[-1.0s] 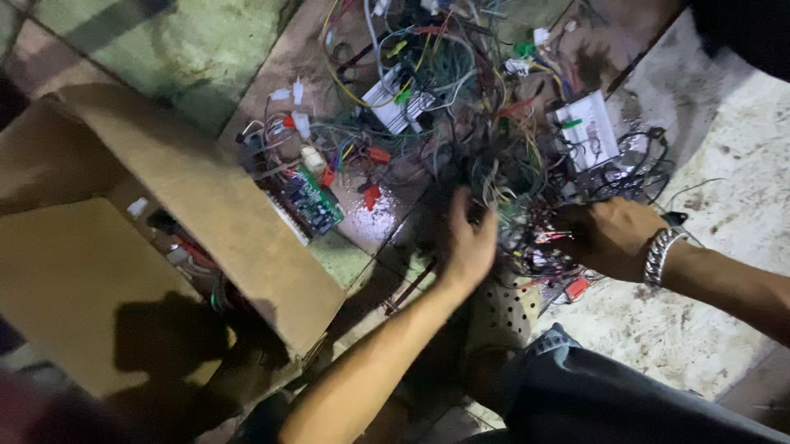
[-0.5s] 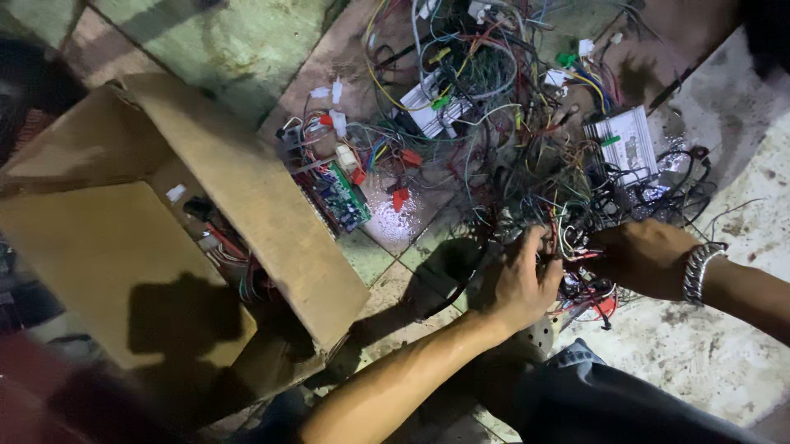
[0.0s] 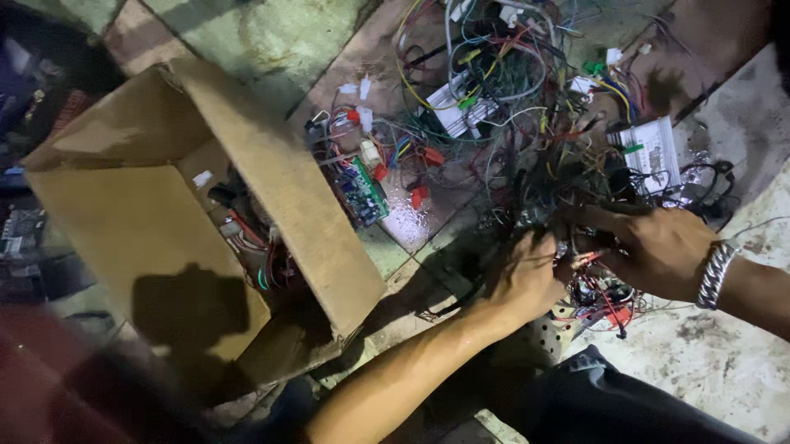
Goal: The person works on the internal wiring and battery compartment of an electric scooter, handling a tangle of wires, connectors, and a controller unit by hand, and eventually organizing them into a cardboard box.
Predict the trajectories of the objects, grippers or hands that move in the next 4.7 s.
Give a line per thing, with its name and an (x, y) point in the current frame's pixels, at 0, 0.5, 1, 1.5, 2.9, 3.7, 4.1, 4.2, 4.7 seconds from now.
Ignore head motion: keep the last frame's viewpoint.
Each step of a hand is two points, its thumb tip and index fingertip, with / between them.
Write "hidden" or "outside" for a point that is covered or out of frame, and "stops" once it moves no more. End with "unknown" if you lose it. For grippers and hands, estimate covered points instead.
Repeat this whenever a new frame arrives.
open cardboard box: (204, 234) (204, 234) (191, 233) (148, 219) stops
green circuit board with connectors: (358, 192) (358, 192) (358, 192) (357, 198) (343, 184) (341, 179) stops
small red-tipped hand tool: (589, 258) (594, 239) (592, 239) (588, 240) (581, 243) (618, 132) (572, 85) (574, 90) (581, 114)
left hand: (551, 280)/(550, 234) (512, 211)/(512, 195) (454, 190)/(456, 180) (350, 151)/(353, 158) (400, 201)/(412, 183) (409, 225)/(411, 214) (410, 214)/(415, 200) (410, 215)/(415, 203) (404, 210)/(407, 196)
right hand: (600, 257)/(579, 208) (601, 247)/(587, 205) (605, 247)/(581, 205) (603, 247)/(577, 205) (589, 250)/(569, 206) (601, 149)/(611, 129) (581, 95)/(599, 86) (582, 101)/(598, 94) (596, 136)/(589, 103)

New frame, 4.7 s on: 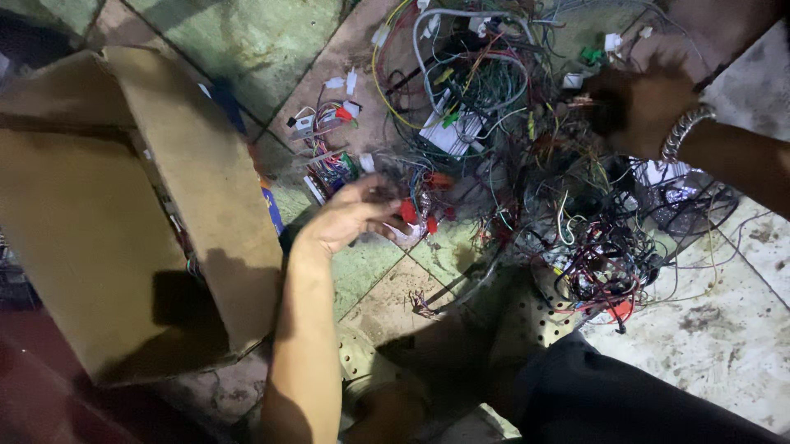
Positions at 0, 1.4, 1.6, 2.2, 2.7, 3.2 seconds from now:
tangle of wires: (537, 173) (534, 172) (533, 167) (533, 167) (511, 166) (594, 84)
green circuit board with connectors: (331, 176) (343, 189) stops
small red-tipped hand tool: (580, 101) (503, 386) (505, 379) (497, 377) (495, 334) (500, 224)
left hand: (397, 206)/(400, 192) (512, 160)/(468, 124) (424, 153)/(420, 140) (473, 126)/(425, 45) (487, 247)/(498, 220) (509, 264)/(543, 185)
right hand: (596, 124)/(588, 89) (523, 339)/(521, 331) (523, 336)/(527, 330) (536, 350)/(533, 337) (530, 305)/(535, 308) (528, 262)/(516, 249)

